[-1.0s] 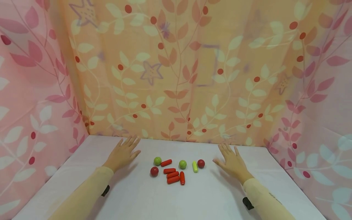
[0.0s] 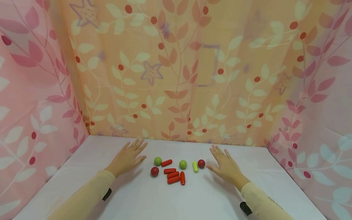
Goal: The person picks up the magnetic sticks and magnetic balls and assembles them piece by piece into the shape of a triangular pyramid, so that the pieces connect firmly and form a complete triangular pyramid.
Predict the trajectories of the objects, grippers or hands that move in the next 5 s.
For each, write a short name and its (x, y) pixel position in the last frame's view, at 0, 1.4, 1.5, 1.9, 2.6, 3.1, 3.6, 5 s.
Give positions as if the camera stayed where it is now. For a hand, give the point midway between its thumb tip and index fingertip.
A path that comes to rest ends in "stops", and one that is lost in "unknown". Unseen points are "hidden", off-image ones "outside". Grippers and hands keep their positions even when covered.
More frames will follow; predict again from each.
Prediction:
left hand: (144, 151) (151, 160) (152, 161) (153, 163) (156, 167) stops
right hand: (209, 158) (200, 164) (199, 165) (195, 166) (190, 167) (188, 166) (188, 164) (185, 167)

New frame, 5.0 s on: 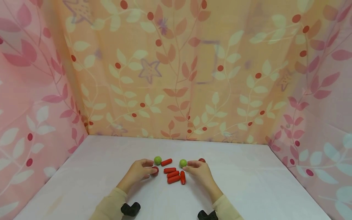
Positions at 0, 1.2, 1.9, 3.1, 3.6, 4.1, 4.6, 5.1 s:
right hand: (185, 166) (183, 175) (182, 177) (184, 176) (182, 176) (180, 177) stops

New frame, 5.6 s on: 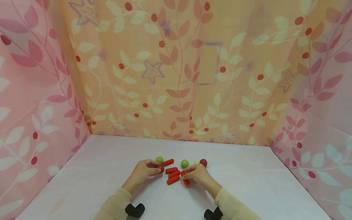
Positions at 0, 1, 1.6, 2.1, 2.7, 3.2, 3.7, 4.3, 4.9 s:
red magnetic ball: (161, 169) (168, 167) (171, 168) (172, 169) (172, 169) (174, 170) (175, 170) (176, 171) (182, 171)
left hand: (159, 169) (168, 168) (171, 168) (172, 169) (172, 169) (173, 170) (175, 171) (172, 172) (169, 177)
right hand: (182, 176) (179, 174) (178, 175) (178, 175) (178, 174) (178, 172) (176, 171) (178, 171) (181, 171)

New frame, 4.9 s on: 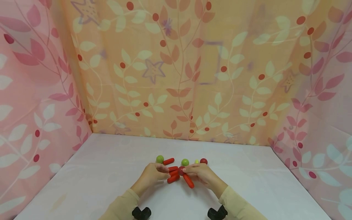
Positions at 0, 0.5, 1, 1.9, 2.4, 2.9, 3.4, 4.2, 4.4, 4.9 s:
red magnetic ball: (182, 170) (185, 172) (186, 173) (185, 171) (188, 172) (191, 173) (191, 172) (190, 172) (190, 173) (193, 179)
red magnetic stick: (189, 181) (191, 182) (193, 183) (191, 183) (190, 184) (191, 185) (191, 184) (189, 185) (188, 185) (189, 192)
red magnetic stick: (173, 179) (174, 179) (174, 179) (176, 176) (178, 173) (181, 172) (181, 172) (180, 172) (179, 171) (182, 175)
green magnetic ball: (160, 159) (160, 159) (160, 159) (160, 159) (160, 159) (161, 158) (161, 156) (168, 169) (168, 170) (172, 172)
left hand: (169, 176) (170, 179) (171, 181) (172, 180) (171, 171) (160, 158) (161, 156) (168, 170) (169, 171) (172, 172)
right hand: (182, 170) (185, 171) (186, 172) (185, 170) (188, 170) (191, 171) (192, 171) (190, 171) (189, 171) (188, 176)

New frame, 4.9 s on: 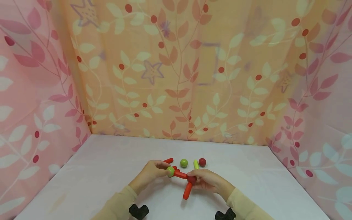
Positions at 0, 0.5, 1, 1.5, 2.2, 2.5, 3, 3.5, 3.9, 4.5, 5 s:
red magnetic ball: (192, 178) (195, 183) (200, 182) (208, 184) (208, 184) (208, 183) (203, 182) (200, 181) stops
red magnetic stick: (188, 191) (190, 194) (195, 192) (201, 193) (202, 193) (200, 192) (197, 191) (194, 190) (193, 190) (193, 192) (191, 192)
red magnetic stick: (181, 175) (184, 179) (190, 176) (197, 177) (198, 177) (197, 177) (194, 175) (191, 174) stops
green magnetic ball: (171, 172) (175, 173) (181, 170) (188, 170) (188, 170) (187, 170) (185, 168) (182, 167) stops
red magnetic stick: (174, 168) (174, 168) (174, 168) (174, 168) (171, 168) (171, 168) (167, 168) (174, 175) stops
left hand: (171, 171) (176, 173) (177, 163) (178, 160) (172, 166) (171, 169) (167, 169) (174, 176) (176, 176) stops
right hand: (187, 176) (184, 178) (190, 177) (197, 178) (198, 178) (197, 178) (194, 176) (192, 174) stops

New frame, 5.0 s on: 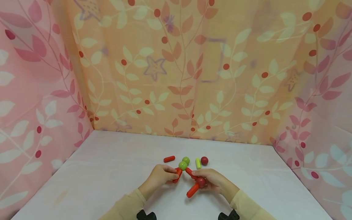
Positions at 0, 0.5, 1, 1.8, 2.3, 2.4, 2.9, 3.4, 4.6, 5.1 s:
green magnetic ball: (183, 166) (183, 166) (181, 168) (179, 173) stops
red magnetic stick: (178, 175) (179, 177) (180, 179) (180, 185) stops
red magnetic ball: (205, 161) (205, 161) (205, 161) (205, 161) (205, 161) (205, 161) (205, 161) (205, 161) (200, 171) (194, 184)
left hand: (178, 176) (179, 177) (179, 180) (179, 185) (179, 186) (179, 185) (179, 186) (175, 182) (175, 173) (176, 174)
right hand: (192, 175) (192, 175) (194, 178) (196, 178) (201, 190) (199, 190) (196, 186) (211, 161) (201, 171) (195, 183)

